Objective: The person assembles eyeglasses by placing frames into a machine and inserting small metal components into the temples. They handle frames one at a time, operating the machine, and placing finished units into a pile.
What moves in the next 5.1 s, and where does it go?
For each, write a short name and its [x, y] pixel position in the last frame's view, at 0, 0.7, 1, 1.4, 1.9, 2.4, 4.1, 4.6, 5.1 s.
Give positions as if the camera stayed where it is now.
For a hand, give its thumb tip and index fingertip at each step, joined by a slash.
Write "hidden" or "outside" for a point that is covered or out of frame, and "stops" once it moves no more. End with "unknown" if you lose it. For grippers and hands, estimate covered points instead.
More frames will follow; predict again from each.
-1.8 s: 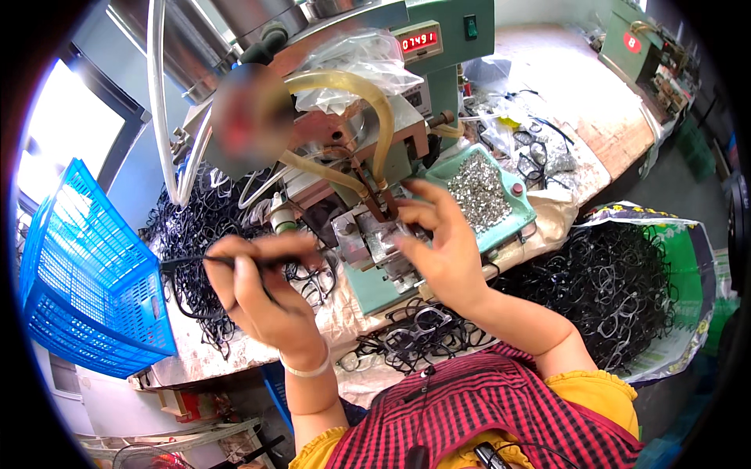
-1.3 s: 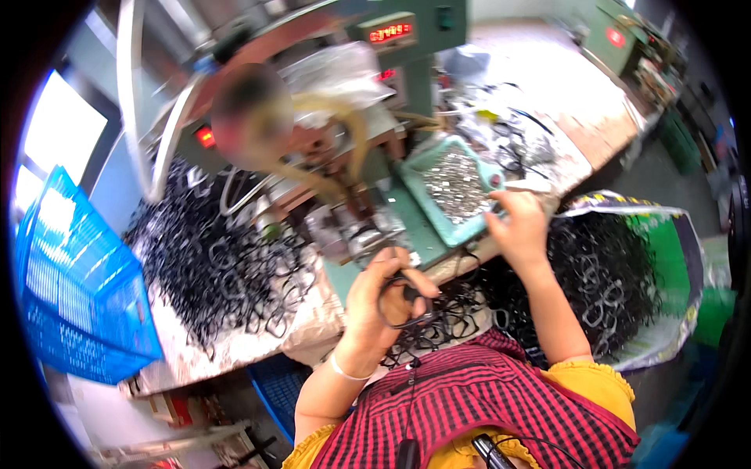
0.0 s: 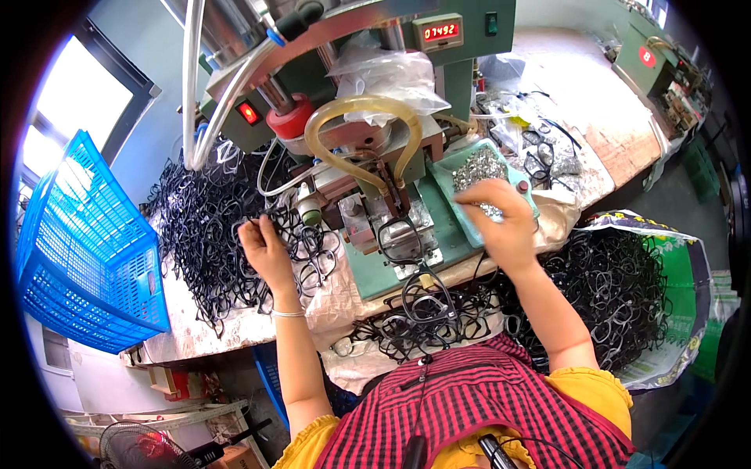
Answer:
black eyeglass frame: [261, 223] [277, 233] [420, 270] stops
left hand: [264, 219]/[267, 228] [280, 235]/[283, 223] [419, 274]/[424, 267] [406, 276]/[401, 262] [339, 221]/[327, 215] [291, 259]/[291, 251] [341, 248]/[296, 230] [356, 181]/[300, 172] [264, 244]/[258, 237]
right hand: [472, 208]/[468, 196] [414, 220]/[417, 176] [481, 195]/[485, 183] [477, 190]/[480, 182] [479, 177]/[477, 171] [497, 210]/[496, 202] unknown

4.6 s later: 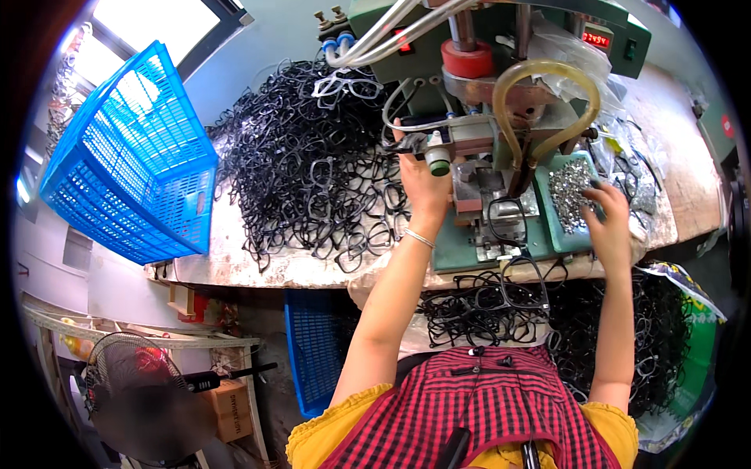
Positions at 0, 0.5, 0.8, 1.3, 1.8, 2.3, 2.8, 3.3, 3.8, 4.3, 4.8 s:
black eyeglass frame: hidden hidden hidden [411, 202] [399, 181] [512, 249] [514, 256] [514, 256] [514, 256] hidden hidden
clear eyeglass frame: [319, 189] [319, 189] [319, 189] [319, 189] [319, 189] [319, 189] [319, 189] [322, 175] [379, 196] [363, 181] [510, 255]
left hand: [451, 153]/[396, 128] [337, 192]/[332, 183] [321, 189]/[322, 190] [365, 178]/[384, 200] [451, 160]/[444, 190] [541, 289]/[524, 289] [291, 244]/[280, 236] [321, 172]/[318, 174] [384, 193]/[387, 192] [380, 157]/[412, 162] [518, 235]/[526, 257]
right hand: [589, 212]/[590, 197] [575, 192]/[573, 184] [572, 197]/[573, 190] [525, 194]/[530, 184] [516, 198]/[528, 160] [565, 198]/[567, 186] [584, 185]/[583, 178] [590, 205]/[592, 197] [525, 189]/[534, 168] [518, 198]/[526, 164] [568, 194]/[572, 186]

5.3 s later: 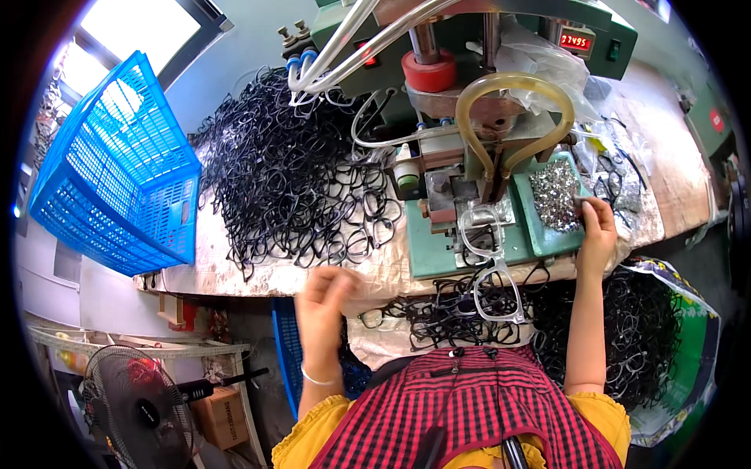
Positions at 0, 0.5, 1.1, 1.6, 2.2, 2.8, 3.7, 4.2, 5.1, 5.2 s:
black eyeglass frame: hidden hidden [367, 212] [446, 257] [356, 170] [493, 258] [491, 261] [491, 261] hidden hidden
black eyeglass frame: hidden hidden hidden hidden hidden hidden hidden [338, 181] [485, 263] [484, 258]
left hand: [352, 278]/[356, 276] [362, 189]/[359, 181] [351, 207]/[356, 204] [435, 273]/[429, 243] [374, 187]/[375, 169] [484, 274]/[500, 260] [307, 176]/[306, 170] [338, 177]/[334, 192] [487, 264]/[507, 254] [486, 263]/[504, 254]
right hand: [578, 205]/[577, 199] [567, 205]/[568, 196] [498, 195]/[513, 165] [485, 210]/[507, 163] [486, 201]/[508, 164] [556, 218]/[563, 210] [554, 188]/[555, 181] [516, 198]/[521, 179] [546, 202]/[550, 193] [530, 198]/[532, 186]

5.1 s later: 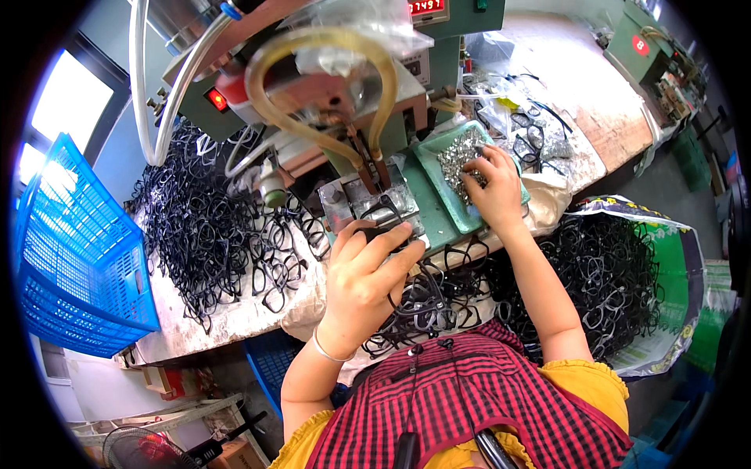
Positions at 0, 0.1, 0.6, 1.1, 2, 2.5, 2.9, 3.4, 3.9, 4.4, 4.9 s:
black eyeglass frame: hidden hidden hidden [242, 212] [266, 274] [397, 254] [402, 260] [402, 260] [402, 260] hidden hidden
black eyeglass frame: hidden hidden hidden hidden hidden hidden hidden hidden [270, 249] [267, 239] [396, 244]
left hand: [404, 261]/[419, 246] [402, 260]/[416, 246] [231, 234]/[227, 228] [233, 214]/[225, 203] [290, 249]/[289, 244] [405, 268]/[415, 253] [314, 271]/[290, 262] [259, 229]/[256, 226] [266, 246]/[268, 256] [216, 282]/[218, 259] [396, 281]/[408, 257]
right hand: [464, 179]/[467, 168] [446, 179]/[445, 167] [472, 155]/[471, 148] [491, 185]/[490, 179] [391, 201]/[402, 156] [474, 174]/[475, 166] [475, 168]/[477, 165] [473, 170]/[473, 164] [448, 187]/[445, 175] [391, 195]/[399, 154] [466, 175]/[469, 165]

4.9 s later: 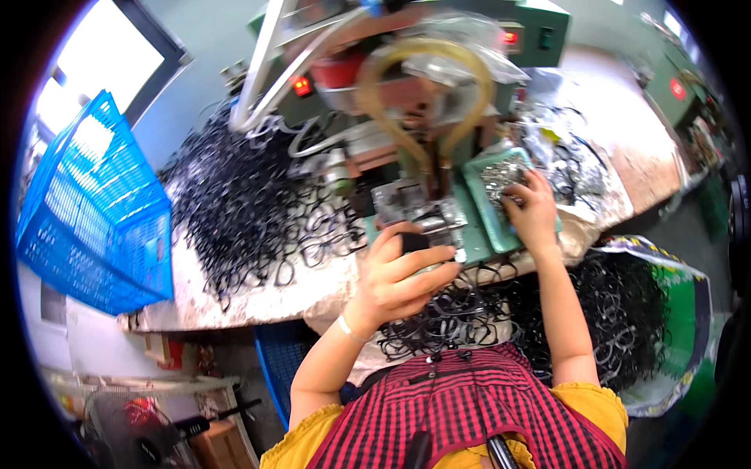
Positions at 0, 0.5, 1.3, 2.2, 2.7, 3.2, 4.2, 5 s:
black eyeglass frame: hidden hidden [291, 261] [429, 310] [446, 252] [449, 264] [449, 264] hidden
black eyeglass frame: hidden hidden hidden hidden hidden hidden [338, 244] [439, 260]
left hand: [437, 287]/[453, 265] [280, 265]/[277, 261] [278, 242]/[282, 247] [424, 294]/[425, 288] [444, 275]/[454, 265] [244, 218]/[240, 216] [347, 239]/[347, 238] [463, 302]/[471, 292]
right hand: [508, 199]/[512, 190] [552, 194]/[546, 187] [512, 222]/[511, 210] [462, 209]/[464, 178] [485, 170]/[486, 165] [524, 183]/[523, 175] [452, 204]/[464, 173] [493, 204]/[497, 196]

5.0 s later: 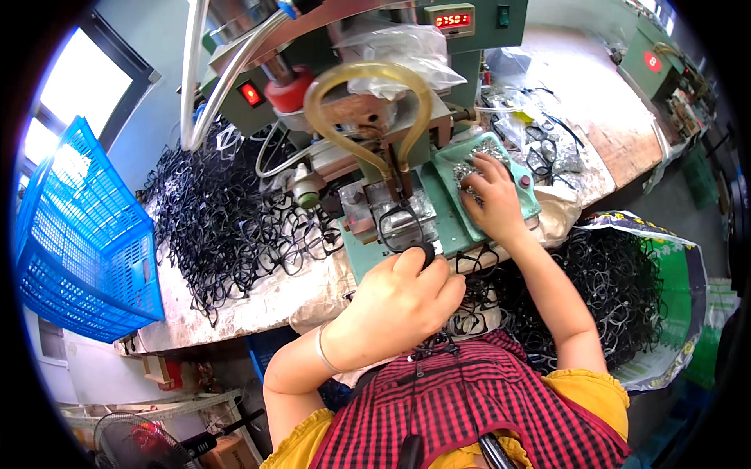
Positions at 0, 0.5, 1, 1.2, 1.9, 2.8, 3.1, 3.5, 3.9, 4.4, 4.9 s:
black eyeglass frame: hidden hidden hidden hidden [351, 295] [421, 259] [421, 259] [421, 259] [421, 259] hidden hidden
black eyeglass frame: hidden hidden hidden hidden hidden hidden hidden [270, 239] [291, 235] [422, 261] [424, 260]
left hand: [440, 296]/[447, 285] [204, 276]/[201, 275] [245, 268]/[242, 268] [231, 237]/[228, 240] [378, 282]/[376, 273] [230, 290]/[224, 281] [282, 248]/[291, 233] [259, 237]/[261, 228] [288, 237]/[289, 228] [419, 272]/[429, 262] [397, 295]/[401, 283]
right hand: [467, 192]/[470, 184] [487, 172]/[485, 163] [525, 198]/[525, 191] [470, 199]/[467, 188] [424, 207]/[423, 169] [512, 177]/[509, 171] [460, 166]/[460, 159] [467, 204]/[465, 189] [419, 197]/[428, 165] [484, 184]/[485, 171] [488, 166]/[486, 159]

